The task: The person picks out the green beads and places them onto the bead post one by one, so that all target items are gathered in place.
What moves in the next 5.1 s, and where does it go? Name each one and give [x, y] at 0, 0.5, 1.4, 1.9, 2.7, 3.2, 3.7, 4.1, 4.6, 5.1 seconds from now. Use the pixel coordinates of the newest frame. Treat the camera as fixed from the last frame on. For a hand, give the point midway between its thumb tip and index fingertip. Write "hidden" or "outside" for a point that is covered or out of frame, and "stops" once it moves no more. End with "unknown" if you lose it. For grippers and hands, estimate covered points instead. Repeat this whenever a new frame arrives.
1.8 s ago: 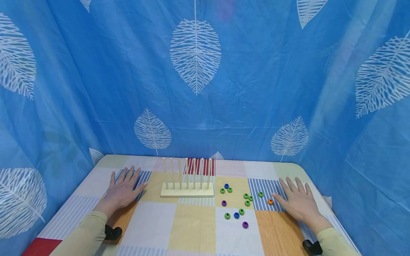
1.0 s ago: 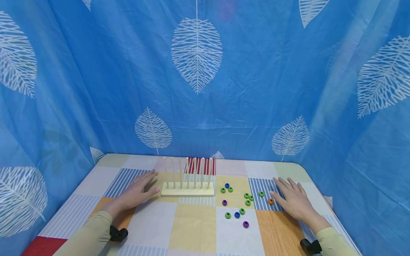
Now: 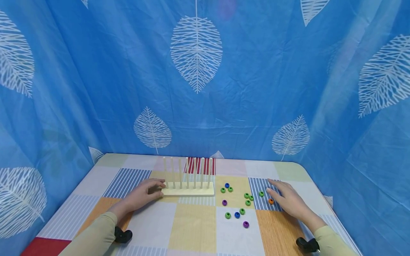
green bead: [261, 193] [261, 193] [261, 193] [261, 193] [261, 193] [261, 193] [261, 193] [261, 193] [253, 180] [234, 169]
right hand: [270, 185] [266, 190] [266, 193] [264, 194] [264, 195] [264, 195] [264, 195] [264, 194] [254, 183] [236, 170]

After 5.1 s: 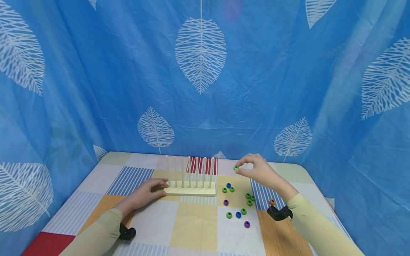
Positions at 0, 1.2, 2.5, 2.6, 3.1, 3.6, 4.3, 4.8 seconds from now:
green bead: [236, 169] [197, 150] [169, 151] [168, 151] [167, 151] [166, 153] [169, 184] [169, 184]
right hand: [238, 170] [198, 152] [169, 153] [169, 153] [169, 152] [168, 154] [168, 154] [181, 145]

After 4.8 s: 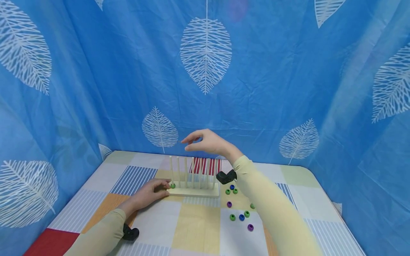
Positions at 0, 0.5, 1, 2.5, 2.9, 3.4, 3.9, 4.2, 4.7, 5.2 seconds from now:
right hand: [185, 146] [213, 150] [239, 171] [260, 200] [259, 201] [260, 203] [260, 203] [260, 203] [260, 203] [261, 197]

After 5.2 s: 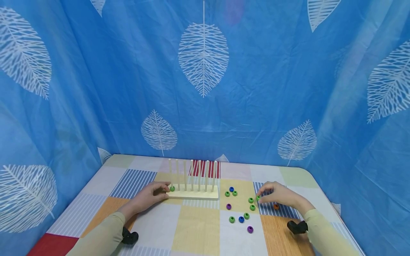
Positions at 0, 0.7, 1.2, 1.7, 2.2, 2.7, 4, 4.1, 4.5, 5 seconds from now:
green bead: [258, 198] [255, 178] [247, 167] [233, 160] [219, 156] [203, 155] [179, 155] [178, 155] [173, 156] [169, 156]
right hand: [261, 199] [258, 180] [250, 168] [236, 160] [221, 156] [206, 156] [180, 156] [179, 156] [175, 157] [172, 158]

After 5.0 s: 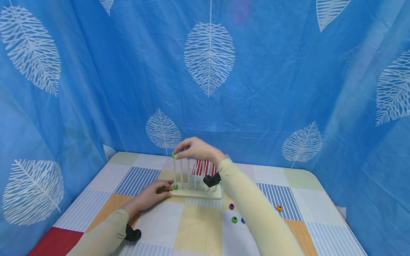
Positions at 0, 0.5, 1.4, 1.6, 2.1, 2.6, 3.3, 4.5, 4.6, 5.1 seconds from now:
green bead: [174, 154] [173, 155] [173, 156] [175, 182] stops
right hand: [176, 156] [175, 156] [174, 158] [174, 157] [178, 154] [190, 151] [213, 157] [241, 188] [243, 189] [250, 193]

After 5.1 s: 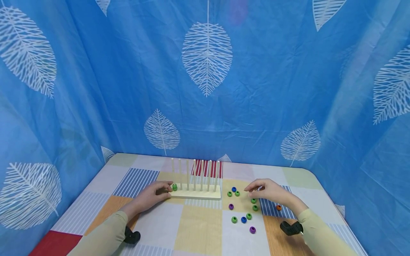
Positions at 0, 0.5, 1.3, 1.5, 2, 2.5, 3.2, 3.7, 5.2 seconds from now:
green bead: [254, 201] [254, 201] [254, 201] [254, 201] [254, 201] [254, 201] [253, 200] [253, 200] [247, 177]
right hand: [250, 193] [253, 196] [257, 200] [256, 200] [256, 200] [255, 201] [255, 201] [255, 201] [250, 179]

